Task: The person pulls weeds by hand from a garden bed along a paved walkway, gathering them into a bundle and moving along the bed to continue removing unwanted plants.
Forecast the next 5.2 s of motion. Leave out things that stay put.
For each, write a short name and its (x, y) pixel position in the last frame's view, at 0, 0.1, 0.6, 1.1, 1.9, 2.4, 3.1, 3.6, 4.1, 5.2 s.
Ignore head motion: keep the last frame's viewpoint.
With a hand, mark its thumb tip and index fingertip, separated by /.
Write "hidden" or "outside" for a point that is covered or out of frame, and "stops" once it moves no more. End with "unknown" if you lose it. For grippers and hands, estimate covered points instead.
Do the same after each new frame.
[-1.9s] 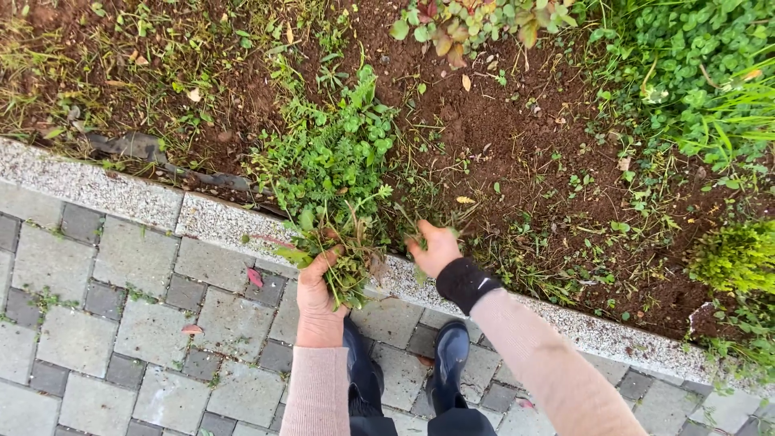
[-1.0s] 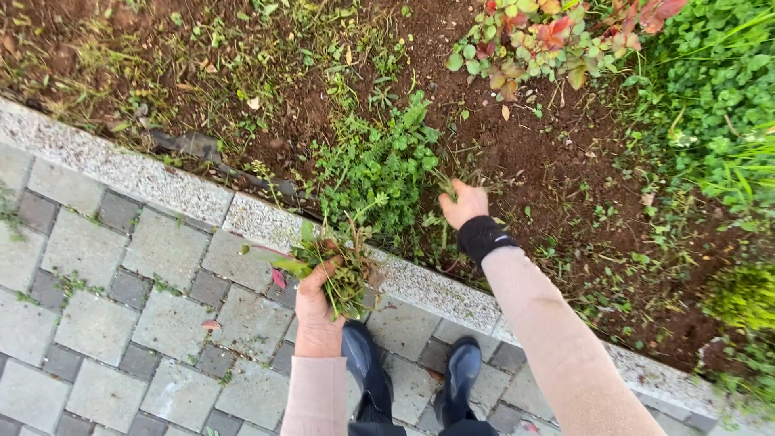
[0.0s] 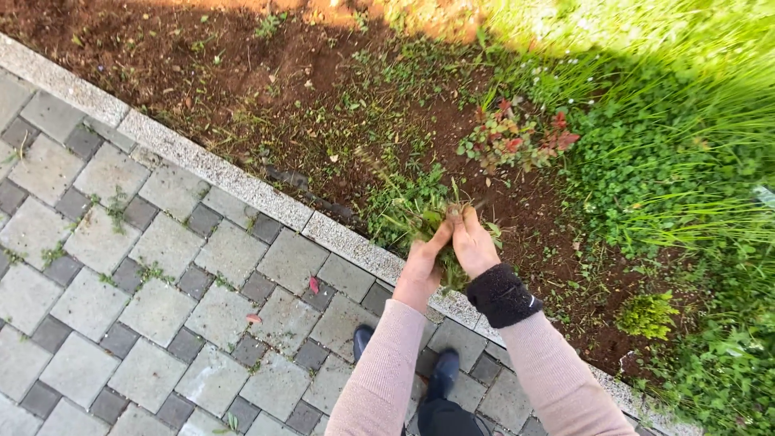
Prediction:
bundle of pulled green weeds: (438, 233) (443, 243) (430, 287) (487, 305) (594, 312) (548, 264) (517, 253) (520, 252) (517, 253) (514, 257)
small handful of weed sprigs: hidden hidden hidden hidden hidden hidden hidden hidden (551, 257) (579, 268)
left hand: (455, 222)/(458, 225) (462, 244)/(459, 233) (461, 297)/(455, 284) (512, 320)/(494, 301) (612, 313)/(584, 302) (551, 263)/(540, 259) (520, 251)/(510, 244) (522, 249)/(512, 243) (521, 252)/(513, 248) (518, 254)/(509, 248)
right hand: (453, 211)/(451, 212) (462, 217)/(450, 223) (437, 289)/(433, 290) (508, 334)/(504, 314) (630, 342)/(634, 330) (573, 277)/(570, 269) (517, 269)/(519, 261) (547, 265)/(556, 255) (554, 254)/(549, 256) (591, 268)/(581, 266)

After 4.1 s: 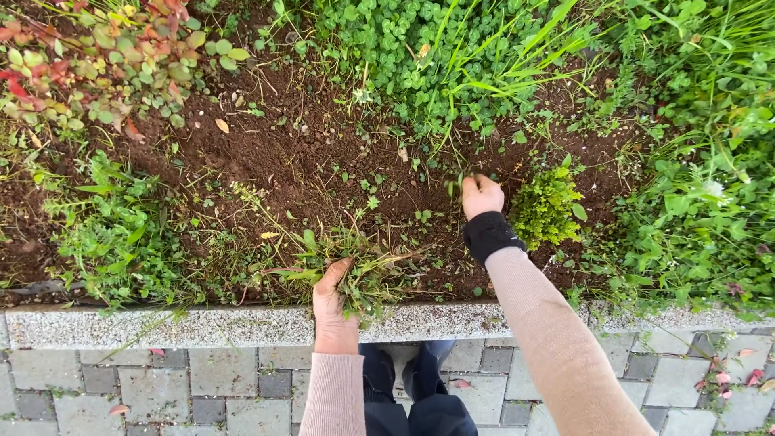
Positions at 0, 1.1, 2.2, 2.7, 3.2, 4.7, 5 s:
bundle of pulled green weeds: (351, 269) (353, 273) (347, 277) (325, 290) (307, 294) (298, 291) (293, 290)
small handful of weed sprigs: (463, 184) (492, 204) hidden (413, 204) hidden hidden hidden
left hand: (353, 268)/(348, 256) (352, 269)/(345, 257) (343, 277)/(338, 263) (316, 288)/(316, 277) (306, 295)/(298, 285) (294, 290)/(292, 283) (289, 289)/(283, 279)
right hand: (464, 180)/(462, 182) (510, 198)/(497, 197) (405, 183)/(404, 156) (407, 226)/(415, 204) (369, 198)/(379, 191) (390, 156)/(387, 140) (400, 156)/(408, 144)

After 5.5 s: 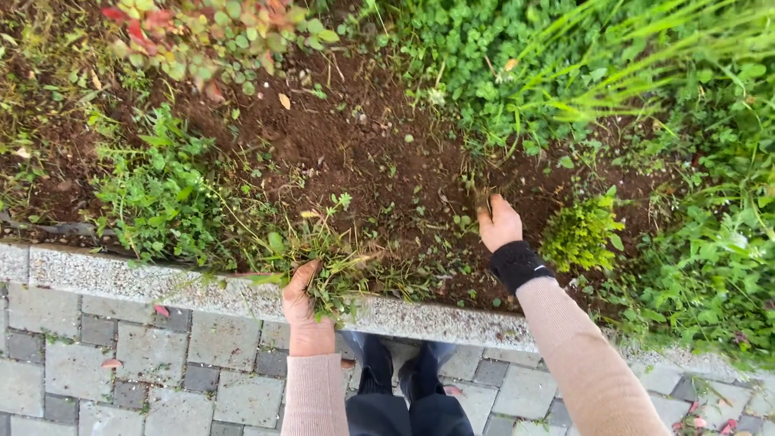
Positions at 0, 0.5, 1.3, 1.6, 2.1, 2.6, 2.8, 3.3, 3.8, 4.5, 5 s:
bundle of pulled green weeds: (322, 264) (333, 281) (317, 293) (306, 286) (287, 288) (264, 300) (258, 304) (261, 306) (258, 305) (252, 311) (284, 295)
small handful of weed sprigs: (484, 197) (443, 214) (420, 213) (427, 251) (413, 247) (399, 243) (394, 241) (379, 213) (374, 209) (368, 205) (382, 217)
left hand: (314, 260)/(315, 251) (333, 278)/(325, 265) (311, 292)/(300, 276) (300, 288)/(296, 273) (287, 288)/(280, 276) (258, 297)/(257, 288) (254, 300)/(250, 291) (253, 307)/(251, 291) (253, 310)/(253, 295) (245, 312)/(241, 298) (288, 295)/(289, 278)
right hand: (483, 207)/(487, 203) (443, 223)/(450, 218) (417, 219)/(423, 215) (430, 266)/(432, 254) (390, 271)/(383, 244) (379, 254)/(386, 245) (382, 260)/(391, 246) (384, 232)/(382, 219) (365, 249)/(344, 228) (361, 236)/(358, 223) (378, 223)/(381, 199)

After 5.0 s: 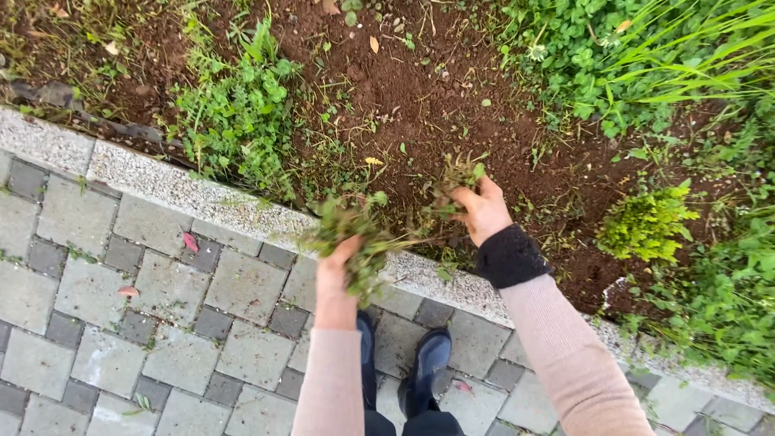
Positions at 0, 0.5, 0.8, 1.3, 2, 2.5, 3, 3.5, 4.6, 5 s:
bundle of pulled green weeds: (351, 240) (423, 212) (437, 204) (449, 211) (251, 195) (235, 182) (240, 185) (239, 180) (241, 194) (231, 202)
small handful of weed sprigs: hidden hidden hidden hidden hidden hidden (372, 150) (374, 152) (421, 172) (408, 150)
left hand: (360, 238)/(355, 228) (456, 232)/(443, 210) (458, 220)/(452, 205) (462, 240)/(465, 229) (253, 167)/(238, 177) (228, 164)/(235, 162) (228, 174)/(234, 168) (235, 174)/(243, 169) (242, 193)/(239, 182) (237, 202)/(228, 188)
right hand: (451, 191)/(452, 172) (437, 210)/(441, 201) (458, 210)/(445, 208) (472, 223)/(476, 222) (371, 203)/(374, 155) (365, 193)/(365, 189) (379, 167)/(380, 160) (366, 162)/(369, 162) (419, 188)/(434, 193) (323, 168)/(346, 179)

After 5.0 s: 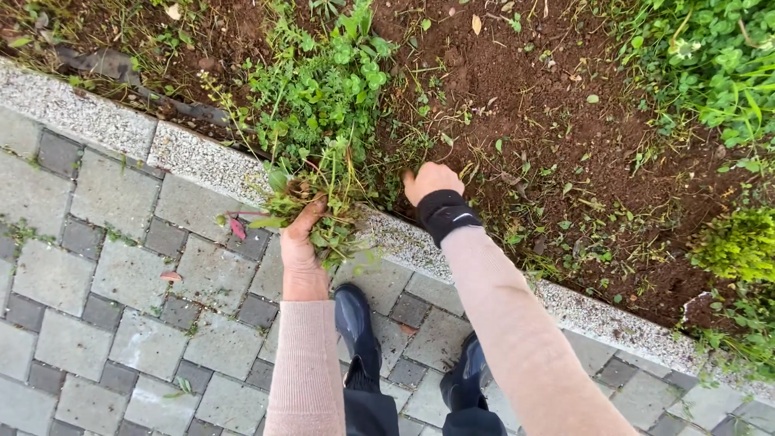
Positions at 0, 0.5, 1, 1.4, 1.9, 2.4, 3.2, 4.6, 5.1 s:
bundle of pulled green weeds: (317, 208) (313, 213) (338, 204) (343, 200) (345, 201) (339, 197) (336, 173) (320, 128) (259, 63)
small handful of weed sprigs: (506, 163) (497, 131) (490, 148) (479, 171) (489, 103) (435, 87) (423, 40) hidden hidden
left hand: (327, 210)/(310, 192) (312, 212)/(309, 199) (340, 200)/(335, 190) (350, 196)/(344, 185) (352, 198)/(348, 188) (346, 193)/(343, 186) (346, 175)/(345, 169) (376, 140)/(365, 125) (264, 47)/(248, 89)
right hand: (403, 173)/(422, 184) (514, 116)/(514, 112) (479, 161)/(496, 160) (473, 182)/(474, 178) (479, 131)/(487, 115) (424, 119)/(439, 94) (425, 74)/(423, 67) (351, 146)/(366, 124) (373, 36)/(387, 46)

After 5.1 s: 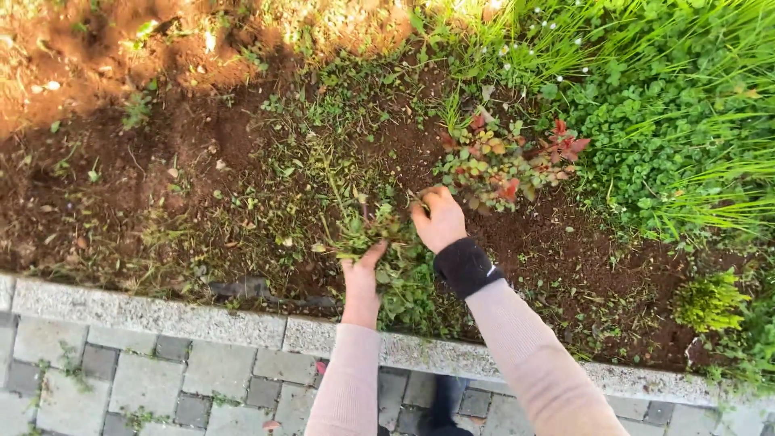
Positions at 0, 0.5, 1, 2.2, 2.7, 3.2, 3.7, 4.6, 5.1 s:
bundle of pulled green weeds: (373, 240) (349, 202) (358, 192) (368, 170) (378, 167) (376, 171) (369, 178) (362, 191) (359, 195)
grass tuft with soil-covered roots: (454, 117) (454, 117) (451, 110) (449, 118) (459, 122) (456, 128) (406, 70) hidden hidden
left hand: (388, 239)/(357, 249) (351, 186)/(344, 199) (358, 183)/(356, 192) (387, 146)/(360, 159) (390, 154)/(374, 162) (387, 161)/(370, 167) (378, 172)/(361, 177) (371, 185)/(355, 192) (371, 190)/(354, 195)
right hand: (416, 205)/(420, 205) (422, 144)/(423, 128) (453, 127)/(463, 117) (453, 134)/(470, 142) (465, 138)/(472, 145) (461, 149)/(463, 156) (409, 109)/(413, 110) (491, 139)/(505, 140) (476, 168)/(486, 169)

